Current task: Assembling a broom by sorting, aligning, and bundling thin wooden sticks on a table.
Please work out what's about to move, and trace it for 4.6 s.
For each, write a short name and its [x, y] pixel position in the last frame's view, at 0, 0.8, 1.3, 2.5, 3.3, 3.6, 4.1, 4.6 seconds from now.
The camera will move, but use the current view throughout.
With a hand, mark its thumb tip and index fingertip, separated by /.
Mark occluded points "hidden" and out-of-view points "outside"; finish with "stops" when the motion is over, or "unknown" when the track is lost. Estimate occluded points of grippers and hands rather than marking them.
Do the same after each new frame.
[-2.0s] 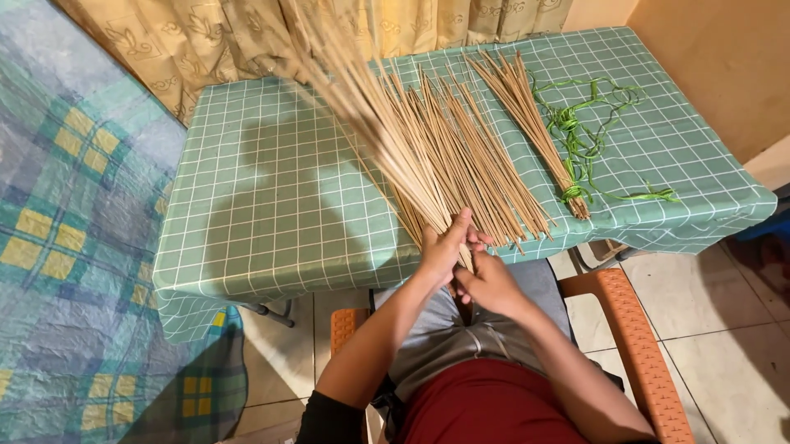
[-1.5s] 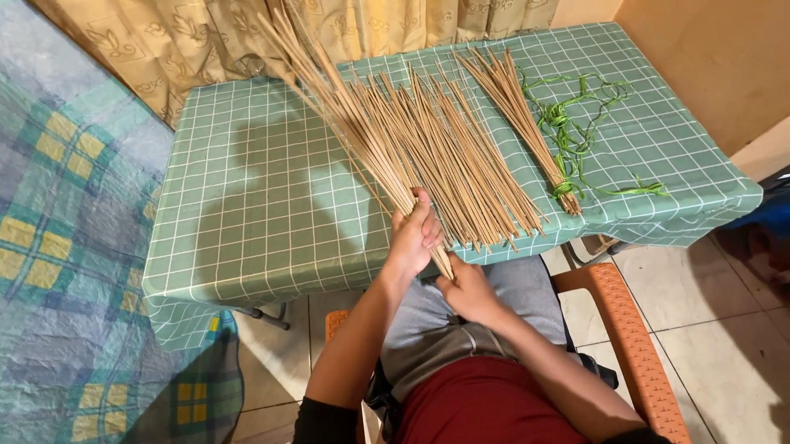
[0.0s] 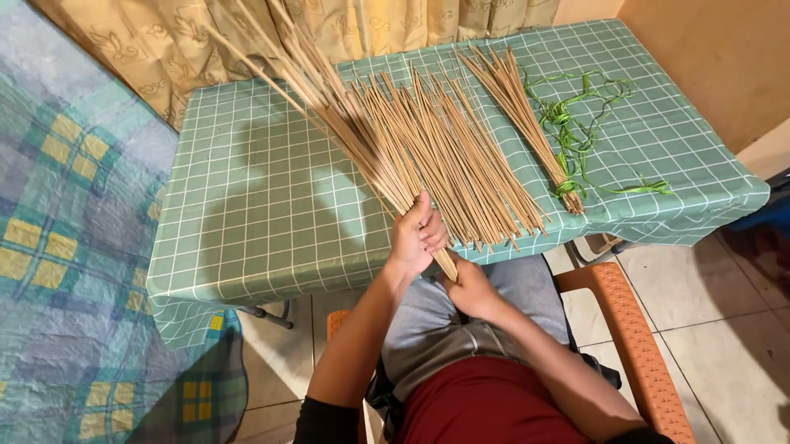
bundle of thin wooden sticks: [360, 142] [360, 143] [446, 136] [461, 127] [362, 133] [396, 144] stops
thin wooden stick: hidden hidden hidden hidden hidden [493, 143] [502, 137] [508, 134]
left hand: [422, 194]/[423, 223] [422, 192]/[420, 221] [472, 221]/[471, 231] [469, 221]/[477, 237] [394, 181]/[408, 199] [425, 189]/[432, 213] [438, 198]/[434, 218] [441, 201]/[434, 219]
right hand: [440, 280]/[434, 266] [445, 285]/[442, 259] [445, 267]/[445, 265] [456, 256]/[462, 232] [526, 209]/[530, 206] [525, 213]/[532, 211] [545, 204]/[545, 193] [558, 197]/[554, 195]

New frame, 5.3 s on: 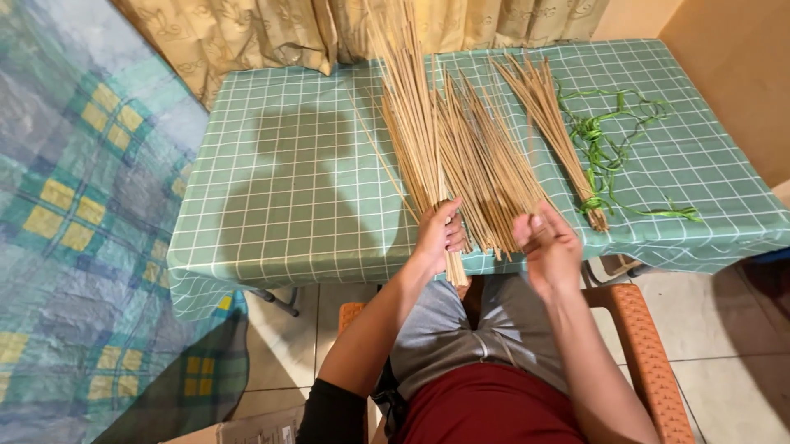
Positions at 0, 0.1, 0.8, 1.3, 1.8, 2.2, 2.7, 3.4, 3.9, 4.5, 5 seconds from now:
bundle of thin wooden sticks: [421, 142] [419, 141] [416, 135] [432, 138] [436, 148] [447, 146] [444, 150] [437, 146] [444, 135] [424, 100] [412, 96]
green tying string: [671, 213] [671, 213] [671, 213] [671, 213] [671, 213] [671, 213] [671, 213] [671, 213] [671, 213] [671, 213] [673, 179]
thin wooden stick: [531, 142] [522, 122] [423, 147] hidden hidden hidden hidden hidden hidden hidden hidden
left hand: [459, 199]/[449, 218] [458, 199]/[449, 217] [462, 193]/[452, 207] [466, 197]/[459, 215] [480, 211]/[464, 216] [489, 219]/[472, 221] [485, 216]/[471, 216] [477, 203]/[466, 224] [481, 213]/[466, 239] [473, 200]/[459, 231] [466, 197]/[454, 223]
right hand: [536, 217]/[540, 202] [517, 226]/[519, 207] [468, 260]/[464, 244] [450, 273]/[467, 266] [458, 294]/[470, 262] [466, 292]/[468, 268] [470, 283]/[473, 267] [450, 288]/[473, 255] [459, 281]/[481, 259] [648, 188]/[653, 182] [653, 190]/[651, 188]

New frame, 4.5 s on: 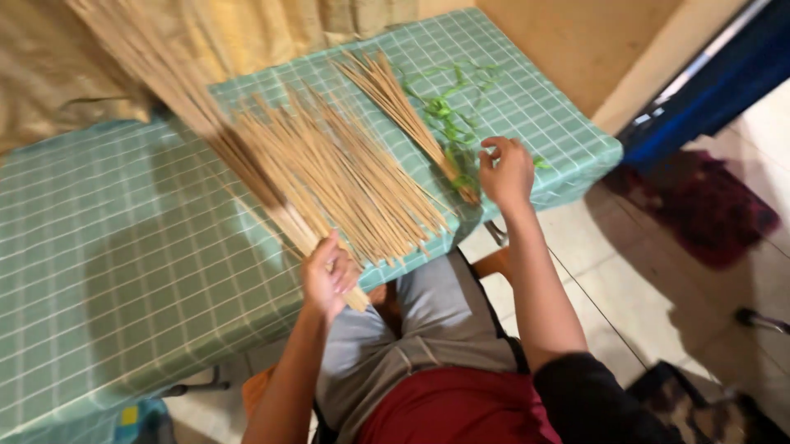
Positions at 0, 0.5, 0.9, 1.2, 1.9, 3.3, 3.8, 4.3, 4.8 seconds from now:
bundle of thin wooden sticks: [228, 148] [215, 146] [205, 169] [195, 185] [183, 261] [206, 274] [179, 276] [124, 318] [78, 305]
green tying string: [537, 163] [500, 138] [414, 139] [358, 212] [339, 223] [334, 243] [333, 251] [335, 239] [320, 252]
left hand: [332, 228]/[330, 266] [325, 228]/[323, 258] [307, 222]/[331, 248] [302, 221]/[325, 244] [325, 240]/[339, 238] [330, 247]/[344, 243] [322, 252]/[330, 256] [318, 241]/[324, 245] [307, 245]/[318, 260]
right hand: [484, 155]/[485, 148] [491, 153]/[489, 151] [406, 175]/[394, 162] [345, 264]/[347, 244] [346, 268]/[361, 258] [348, 230]/[344, 224] [360, 209]/[386, 216] [371, 279]/[361, 275] [362, 332]/[365, 328]

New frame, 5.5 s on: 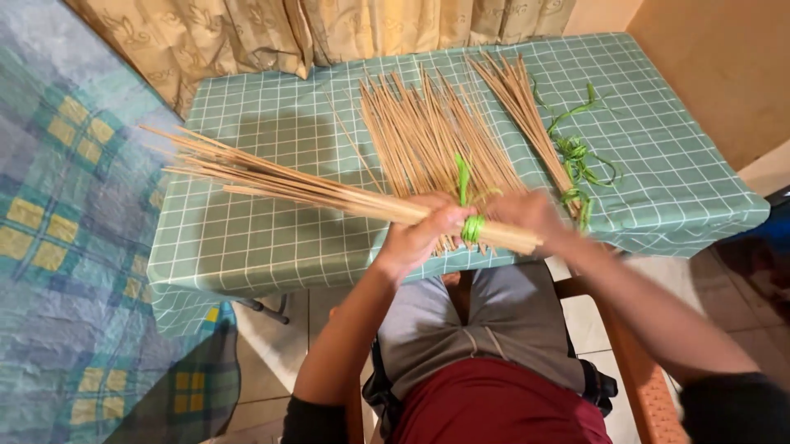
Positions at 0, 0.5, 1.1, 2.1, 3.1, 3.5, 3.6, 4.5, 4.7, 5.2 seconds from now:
bundle of thin wooden sticks: [343, 197] [320, 211] [277, 230] [262, 260] [265, 230] [273, 222] [270, 225] [268, 231] [268, 238] [270, 228]
green tying string: [472, 226] [455, 223] [448, 243] [425, 224] [445, 222] [445, 226] [445, 224] [441, 234] [442, 238] [433, 240]
left hand: [458, 216]/[467, 219] [442, 214]/[448, 216] [447, 244]/[444, 252] [412, 214]/[416, 216] [452, 232]/[449, 218] [432, 225]/[432, 215] [440, 227]/[438, 216] [442, 238]/[442, 222] [445, 229]/[442, 225] [431, 221]/[428, 216]
right hand: [464, 278]/[465, 279] [453, 271]/[448, 267] [458, 276]/[465, 280] [447, 245]/[448, 253] [450, 216]/[447, 214] [443, 223]/[456, 214] [444, 223]/[454, 215] [444, 231]/[450, 215] [441, 229]/[443, 220] [449, 236]/[432, 227]

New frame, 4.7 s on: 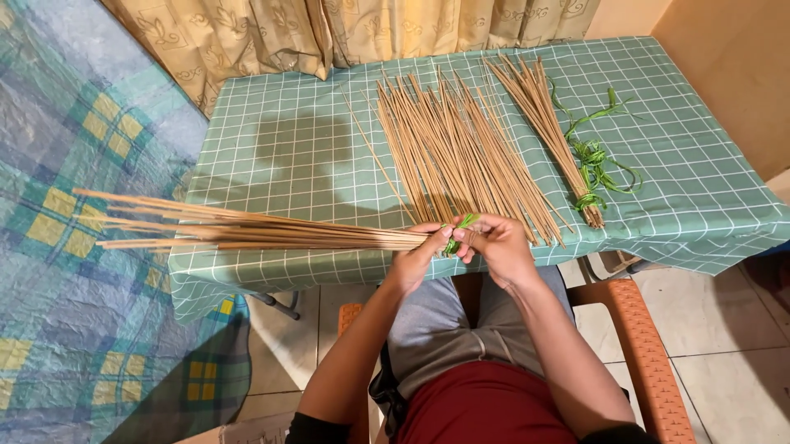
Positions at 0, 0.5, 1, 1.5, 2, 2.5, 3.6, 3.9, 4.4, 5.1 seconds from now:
bundle of thin wooden sticks: [284, 233] [286, 224] [286, 224] [267, 239] [281, 218] [279, 220] [285, 222] [306, 220] [322, 203] [311, 183]
green tying string: [454, 239] [445, 241] [447, 247] [466, 234] [451, 240] [446, 244] [461, 255] [462, 252] [458, 246] [472, 259]
left hand: [457, 231]/[454, 227] [444, 222]/[441, 218] [453, 226]/[451, 223] [462, 233]/[459, 228] [449, 244]/[444, 243] [449, 225]/[445, 222] [462, 245]/[463, 243] [463, 240]/[460, 236] [446, 232]/[441, 231] [464, 242]/[462, 242]
right hand: [454, 230]/[455, 221] [461, 237]/[444, 228] [450, 243]/[448, 235] [462, 232]/[457, 225] [457, 235]/[457, 219] [452, 238]/[447, 233] [472, 252]/[469, 248] [471, 251]/[468, 247] [473, 244]/[472, 248] [457, 279]/[448, 235]

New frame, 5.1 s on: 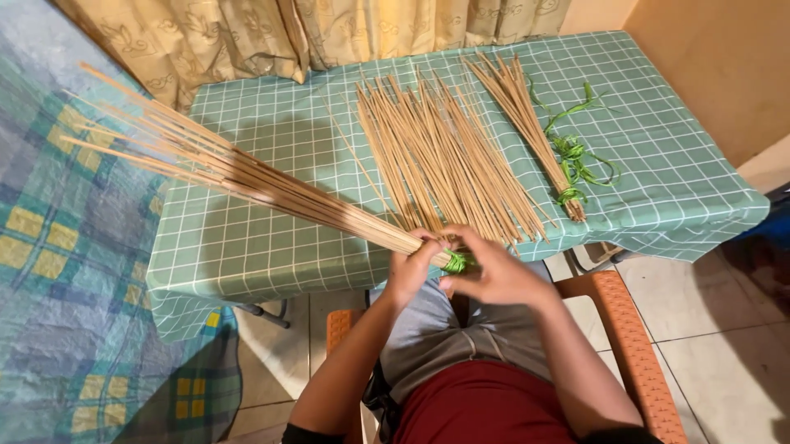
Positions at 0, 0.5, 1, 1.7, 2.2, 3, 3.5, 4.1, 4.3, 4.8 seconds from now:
bundle of thin wooden sticks: [284, 195] [460, 130] [514, 132] [517, 141] stops
green tying string: [456, 261] [528, 213] [541, 205] [557, 195] stops
thin wooden stick: hidden hidden hidden [486, 143] [484, 128] [383, 191] [377, 160] [381, 145] [384, 144] [373, 145]
thin wooden stick: hidden hidden hidden hidden hidden hidden hidden hidden [459, 156] [488, 135]
left hand: [448, 244]/[446, 244] [432, 232]/[424, 215] [424, 229]/[417, 217] [412, 224]/[411, 219] [434, 218]/[435, 212] [394, 197]/[411, 205] [397, 197]/[415, 207] [401, 197]/[427, 195] stops
right hand: [442, 282]/[430, 239] [502, 211]/[508, 181] [534, 201]/[536, 169] [511, 208]/[514, 212] [527, 190]/[524, 181] [445, 269]/[443, 259] [441, 288]/[433, 250] [471, 225]/[480, 226] [473, 230]/[477, 230] [509, 201]/[505, 203]

